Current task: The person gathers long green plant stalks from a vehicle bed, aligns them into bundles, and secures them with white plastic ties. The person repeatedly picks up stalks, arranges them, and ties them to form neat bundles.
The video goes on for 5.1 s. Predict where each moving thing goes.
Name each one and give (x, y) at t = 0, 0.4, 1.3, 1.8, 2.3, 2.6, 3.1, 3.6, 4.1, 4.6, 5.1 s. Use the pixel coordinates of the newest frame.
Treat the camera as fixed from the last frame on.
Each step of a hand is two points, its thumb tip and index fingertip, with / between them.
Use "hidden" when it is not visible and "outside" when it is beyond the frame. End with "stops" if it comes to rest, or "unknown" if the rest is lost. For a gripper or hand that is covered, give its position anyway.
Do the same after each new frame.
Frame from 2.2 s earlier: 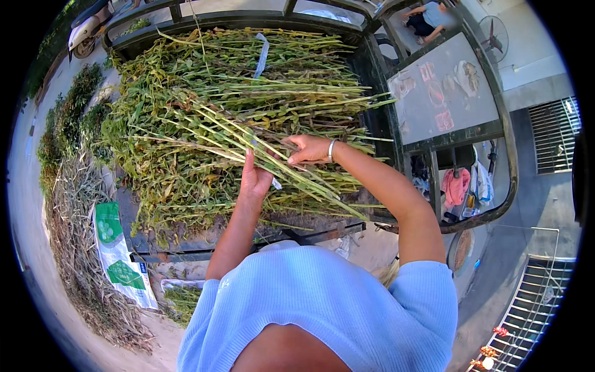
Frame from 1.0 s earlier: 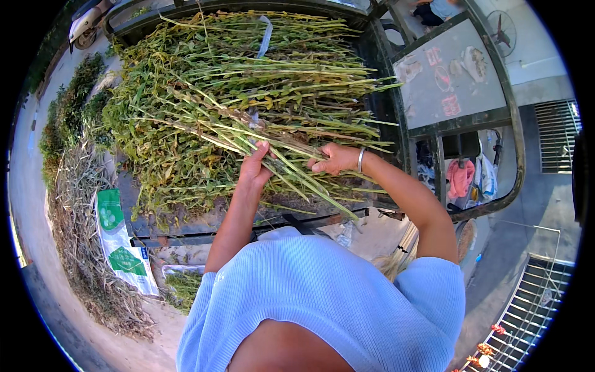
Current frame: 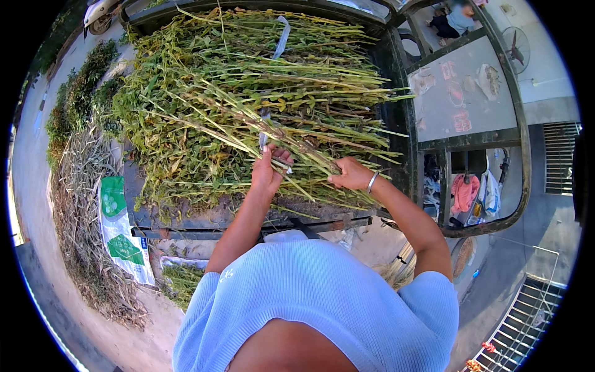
bundle of green stalks with brown pods: (262, 136) (264, 140) (265, 141) (249, 128) (263, 114) (278, 91) (271, 97) (274, 88) (276, 83) stops
left hand: (265, 147)/(276, 143) (301, 173)/(314, 172) (269, 149)/(281, 147) (271, 149)/(289, 143) (178, 90)/(203, 72) (224, 64)/(238, 66) (230, 72)/(235, 79) (217, 94)/(220, 102) (246, 213)/(248, 219) (238, 196)/(244, 198) (244, 201)/(250, 205)
right hand: (328, 181)/(337, 180) (306, 173)/(311, 167) (304, 181)/(306, 173) (318, 179)/(319, 166) (358, 107)/(357, 102) (359, 83)/(354, 74) (357, 93)/(356, 86) (354, 102)/(357, 88) (329, 181)/(333, 157) (333, 181)/(330, 166) (341, 180)/(338, 166)

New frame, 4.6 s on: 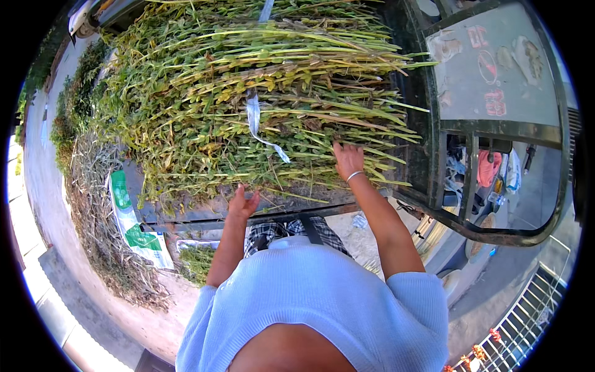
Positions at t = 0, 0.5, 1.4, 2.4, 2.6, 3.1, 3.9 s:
bundle of green stalks with plump green pods: (284, 153) (283, 157) (252, 170) (189, 187) (133, 174) (178, 70) (241, 109)
left hand: (239, 184)/(245, 185) (243, 190)/(253, 190) (264, 181)/(266, 179) (168, 172)/(212, 125) (139, 161)/(187, 97) (144, 113)/(176, 97) (235, 150)/(249, 143)
right hand: (341, 161)/(338, 145) (347, 166)/(343, 150) (357, 203)/(351, 171) unknown

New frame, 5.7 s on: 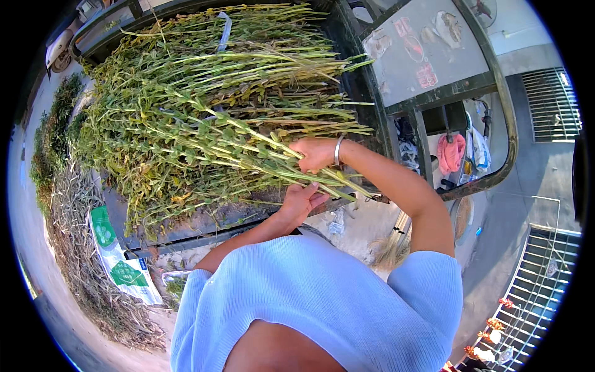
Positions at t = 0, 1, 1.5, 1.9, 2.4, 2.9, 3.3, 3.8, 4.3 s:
bundle of green stalks with plump green pods: (232, 147) (216, 118) (217, 89) (233, 83) (228, 84) (228, 69) stops
left hand: (315, 181)/(321, 180) (112, 134)/(132, 98) (178, 90)/(183, 96) (205, 114)/(201, 74) (194, 103)/(187, 68) (186, 103)/(175, 74) (231, 226)/(224, 224) (236, 194)/(236, 197) (228, 186)/(230, 187)
right hand: (302, 169)/(300, 162) (324, 88)/(299, 70) (304, 64)/(290, 55) (299, 62)/(288, 53) (302, 67)/(285, 54) (312, 154)/(312, 139) (294, 188)/(292, 159) (298, 179)/(292, 157) (302, 173)/(296, 158)

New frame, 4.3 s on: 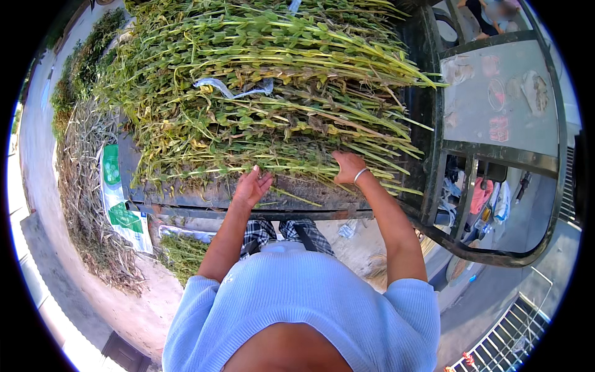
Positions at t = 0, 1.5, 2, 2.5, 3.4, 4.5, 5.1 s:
bundle of yellow-green stalks: (288, 169) (244, 158) outside (243, 83) (250, 105) (250, 106) (258, 111)
left hand: (256, 167)/(257, 168) (246, 152)/(250, 148) (230, 124)/(235, 117) (204, 108)/(214, 100) (207, 158)/(208, 145) (161, 183)/(159, 181) (243, 162)/(241, 161)
right hand: (338, 177)/(337, 159) (517, 200)/(507, 142) unknown

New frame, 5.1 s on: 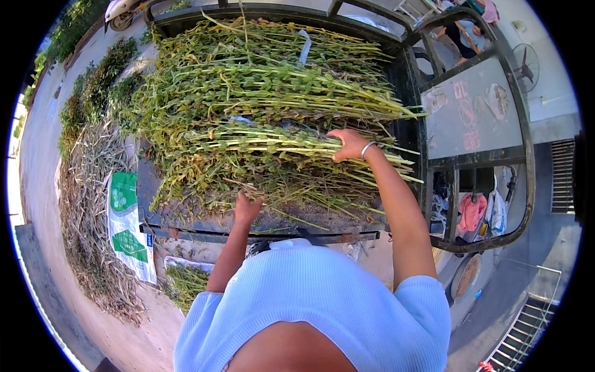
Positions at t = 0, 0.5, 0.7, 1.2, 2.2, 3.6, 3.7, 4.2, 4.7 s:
bundle of yellow-green stalks: (279, 144) (285, 152) (284, 159) (279, 165) (277, 93) (296, 106) (295, 107) (300, 97) (287, 91)
left hand: (264, 189)/(259, 190) (309, 148)/(327, 147) (316, 157)/(323, 151) (320, 180)/(324, 167) (195, 74)/(211, 63) (278, 105)/(286, 69) (281, 105)/(286, 69) (276, 98)/(281, 65) (274, 138)/(269, 121)
right hand: (334, 159)/(328, 135) (323, 160)/(321, 150) (353, 185)/(354, 165) (344, 191)/(346, 171) (390, 92)/(390, 83) (344, 104)/(356, 87) (344, 103)/(357, 88) (364, 154)/(375, 146) (326, 208)/(327, 196)

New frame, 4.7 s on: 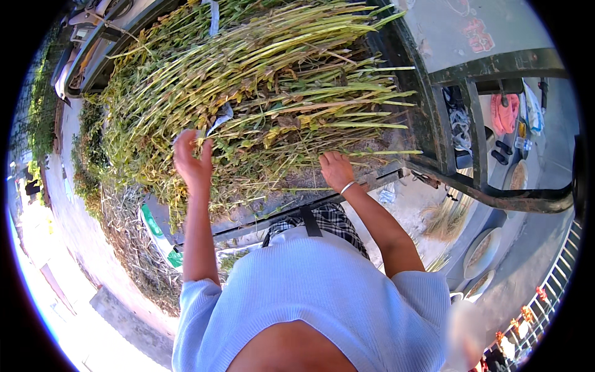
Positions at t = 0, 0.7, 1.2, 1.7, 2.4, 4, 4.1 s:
bundle of thin green and brown stalks: (274, 167) (274, 167) (277, 166) (256, 173) (162, 159) (253, 170) (254, 169)
left hand: (212, 141)/(194, 131) (248, 168)/(256, 167) (240, 176)/(250, 173) (210, 189)/(218, 183) (150, 257)/(153, 202) (258, 164)/(271, 149) (257, 164)/(272, 148)
right hand: (324, 169)/(321, 155) (308, 150)/(299, 136) (316, 158)/(316, 152) (307, 173)/(303, 164) (208, 181)/(206, 149) (291, 152)/(297, 149) (290, 148)/(297, 147)

